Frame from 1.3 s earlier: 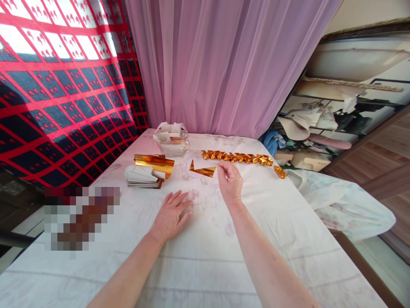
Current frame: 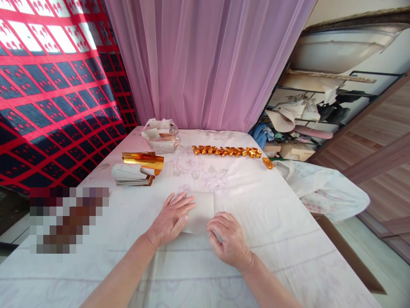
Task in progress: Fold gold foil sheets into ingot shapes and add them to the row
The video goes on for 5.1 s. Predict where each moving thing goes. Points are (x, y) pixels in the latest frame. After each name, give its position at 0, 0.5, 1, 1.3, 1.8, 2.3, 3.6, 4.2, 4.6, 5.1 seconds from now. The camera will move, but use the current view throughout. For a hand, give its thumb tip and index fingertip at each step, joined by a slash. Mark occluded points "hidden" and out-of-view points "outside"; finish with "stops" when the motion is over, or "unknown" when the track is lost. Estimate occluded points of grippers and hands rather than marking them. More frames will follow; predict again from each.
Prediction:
gold foil sheet: (199, 212) (201, 221) (201, 220) (201, 216) (203, 215) (203, 215) (204, 215) (204, 218) stops
left hand: (188, 216)/(196, 205) (191, 225)/(198, 220) (195, 220)/(196, 201) (193, 218)/(197, 202) (196, 218)/(197, 208) (196, 218)/(196, 209) (197, 216)/(197, 210) (196, 217)/(197, 211) (195, 219)/(197, 210) (195, 220)/(196, 211)
right hand: (213, 231)/(208, 234) (217, 228)/(213, 230) (214, 213)/(210, 214) (214, 210)/(211, 210) (214, 207)/(210, 204) (214, 206)/(211, 206) (214, 208)/(211, 208) (215, 211)/(213, 213) (215, 210)/(213, 214) (216, 212)/(210, 209)

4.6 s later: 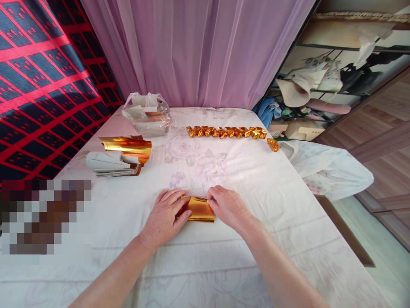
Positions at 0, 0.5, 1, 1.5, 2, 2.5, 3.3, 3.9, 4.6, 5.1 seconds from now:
gold foil sheet: (199, 209) (198, 210) (189, 210) (185, 207) stops
left hand: (189, 210)/(191, 200) (189, 211)/(191, 201) (183, 205)/(184, 188) (178, 200)/(176, 188) stops
right hand: (211, 199)/(209, 203) (212, 201)/(206, 198) (205, 202)/(199, 199) (202, 201)/(197, 197) (200, 202)/(198, 206) (200, 202)/(199, 206) (200, 201)/(200, 207) (201, 202)/(201, 207) (200, 201)/(201, 207) (202, 198)/(202, 205)

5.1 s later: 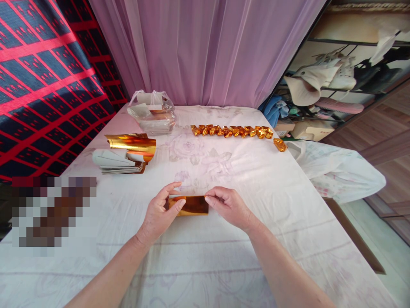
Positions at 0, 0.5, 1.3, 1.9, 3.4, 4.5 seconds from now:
left hand: (183, 200)/(179, 185) (182, 199)/(181, 187) (182, 196)/(182, 198) (179, 195)/(180, 194) (182, 197)/(180, 199) (181, 197)/(179, 199)

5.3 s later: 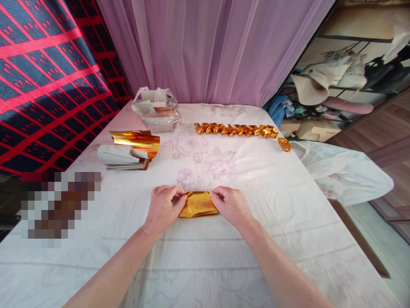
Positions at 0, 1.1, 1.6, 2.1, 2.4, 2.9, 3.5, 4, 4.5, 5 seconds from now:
right hand: (213, 193)/(213, 201) (210, 194)/(210, 195) (209, 195)/(211, 195) (214, 196)/(206, 200) (216, 198)/(208, 204) (210, 203)/(208, 207) (206, 209)/(202, 212) (208, 212)/(201, 213) (211, 212)/(205, 216) (218, 214)/(205, 218)

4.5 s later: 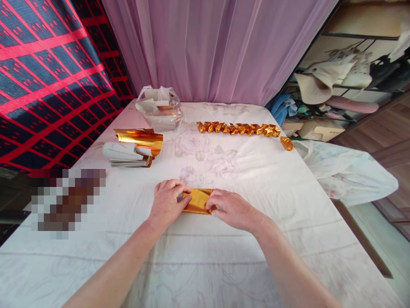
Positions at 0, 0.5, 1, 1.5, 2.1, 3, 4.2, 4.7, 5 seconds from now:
left hand: (188, 195)/(190, 193) (188, 195)/(190, 193) (187, 196)/(190, 193) (188, 196)/(189, 193) (188, 196)/(189, 193) (192, 201)/(189, 192) (191, 209)/(191, 193) (185, 210)/(189, 193) (184, 210)/(190, 194)
right hand: (213, 209)/(206, 212) (219, 211)/(207, 214) (208, 207)/(209, 212) (198, 215)/(207, 210) stops

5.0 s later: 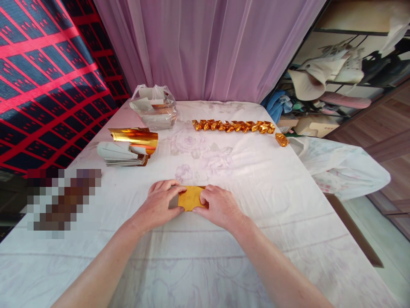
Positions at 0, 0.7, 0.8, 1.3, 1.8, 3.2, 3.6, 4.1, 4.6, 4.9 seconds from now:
right hand: (195, 209)/(204, 206) (195, 209)/(203, 206) (195, 208)/(203, 206) (195, 209)/(203, 206) (195, 209)/(204, 206) (197, 208)/(204, 206) (197, 209)/(204, 206) (200, 208)/(204, 206) (203, 207)/(204, 207) (205, 206)/(205, 207)

